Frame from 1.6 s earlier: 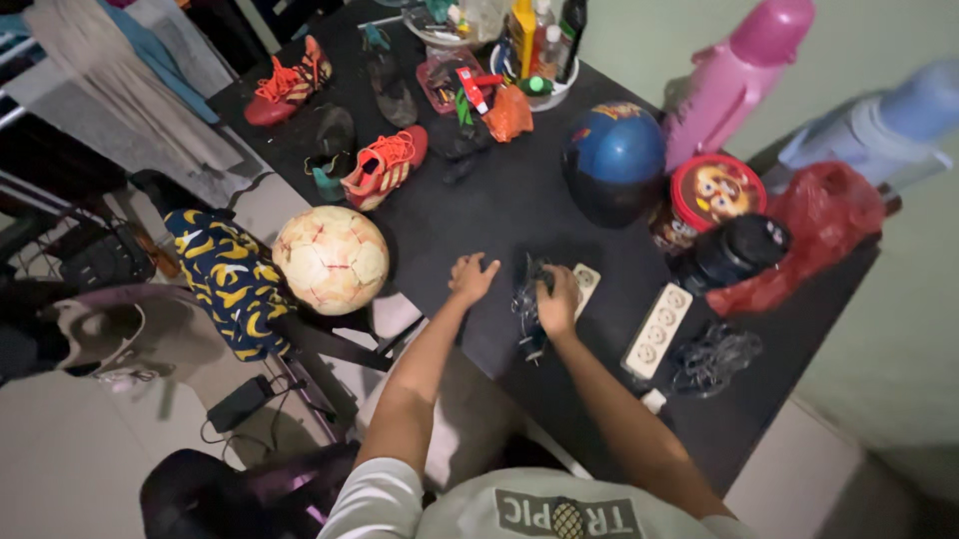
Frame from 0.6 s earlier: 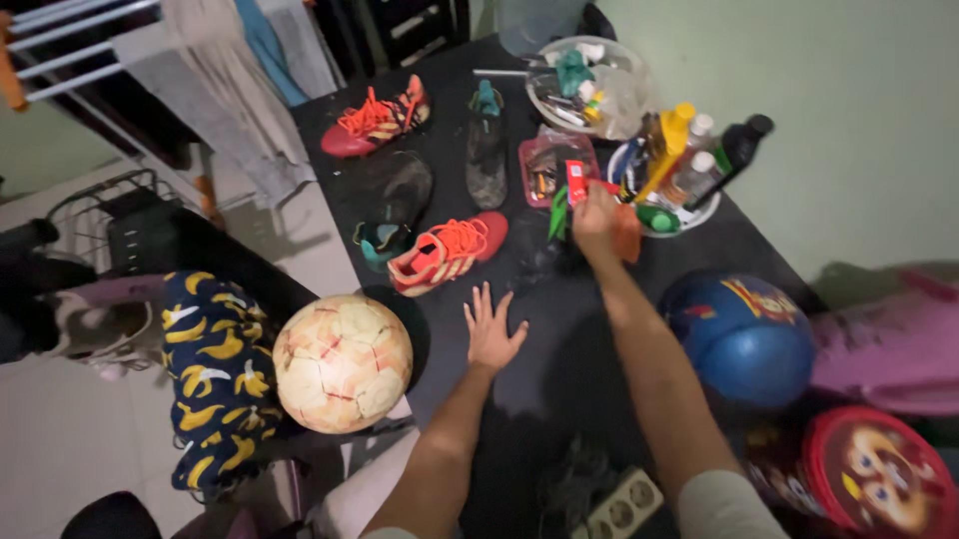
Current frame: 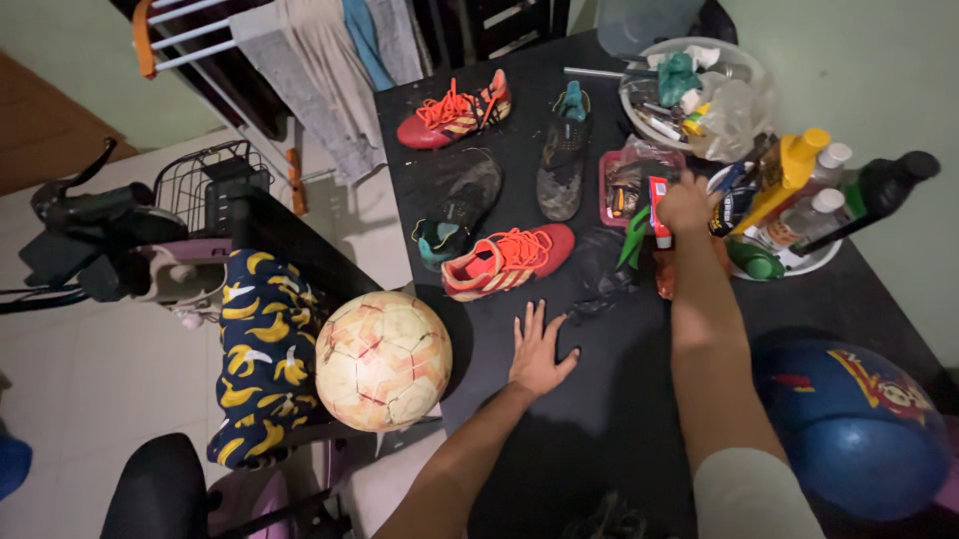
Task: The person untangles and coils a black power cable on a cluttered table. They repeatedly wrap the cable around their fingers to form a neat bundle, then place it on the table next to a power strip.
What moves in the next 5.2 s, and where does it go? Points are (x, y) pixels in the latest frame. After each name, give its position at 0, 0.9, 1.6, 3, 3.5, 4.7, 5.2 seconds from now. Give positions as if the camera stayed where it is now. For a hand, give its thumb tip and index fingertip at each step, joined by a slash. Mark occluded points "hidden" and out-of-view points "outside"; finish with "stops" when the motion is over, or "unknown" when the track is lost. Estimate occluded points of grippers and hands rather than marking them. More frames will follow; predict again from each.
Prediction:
left hand: (577, 355)/(561, 314) (551, 315)/(531, 288) outside outside outside outside outside
right hand: (668, 201)/(669, 194) (610, 255)/(604, 242) outside outside outside outside outside

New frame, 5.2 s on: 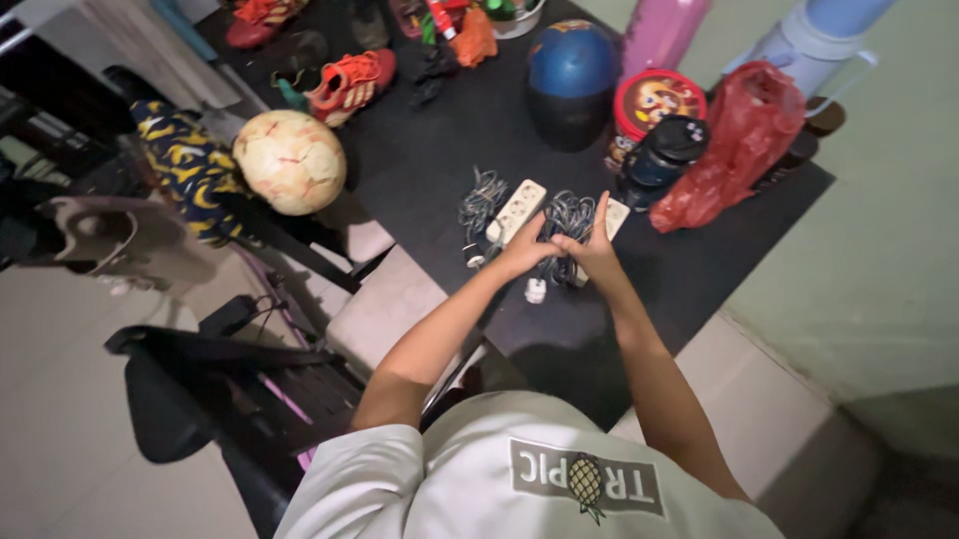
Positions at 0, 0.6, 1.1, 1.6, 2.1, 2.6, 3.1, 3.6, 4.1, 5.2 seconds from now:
coiled black power cable with white plug: (568, 232) (515, 231) (511, 225) (511, 232) (503, 233) (526, 234) (527, 238) (551, 224) (563, 225) (533, 247)
left hand: (562, 252)/(561, 211) (508, 234)/(501, 196) (518, 241)/(513, 237) (509, 223)/(498, 223) (501, 214)/(498, 205) (510, 214)/(514, 214) (523, 189)/(526, 198) (532, 201)/(537, 202) (549, 215)/(545, 196) (578, 221)/(573, 212)
right hand: (558, 239)/(607, 194) (518, 234)/(545, 195) (516, 231)/(552, 193) (508, 240)/(512, 211) (511, 243)/(506, 221) (536, 235)/(531, 212) (533, 243)/(528, 214) (558, 225)/(557, 197) (576, 209)/(586, 182) (568, 225)/(564, 220)

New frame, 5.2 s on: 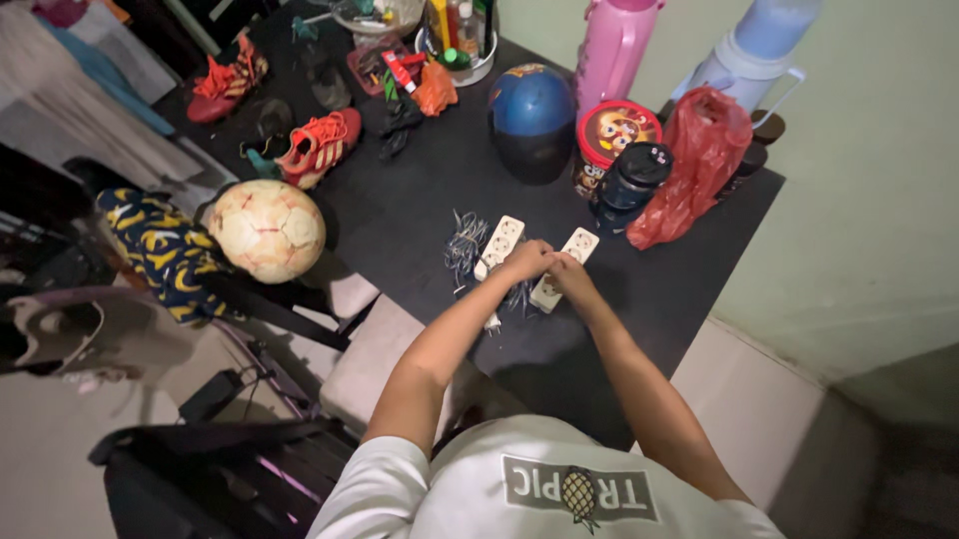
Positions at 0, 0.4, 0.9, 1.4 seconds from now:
left hand: (558, 257)/(551, 248) (558, 246)/(552, 232) (556, 232)/(554, 225) (558, 212)/(558, 208)
right hand: (549, 262)/(544, 257) (548, 246)/(550, 228) (554, 239)/(552, 221) (563, 221)/(558, 205)

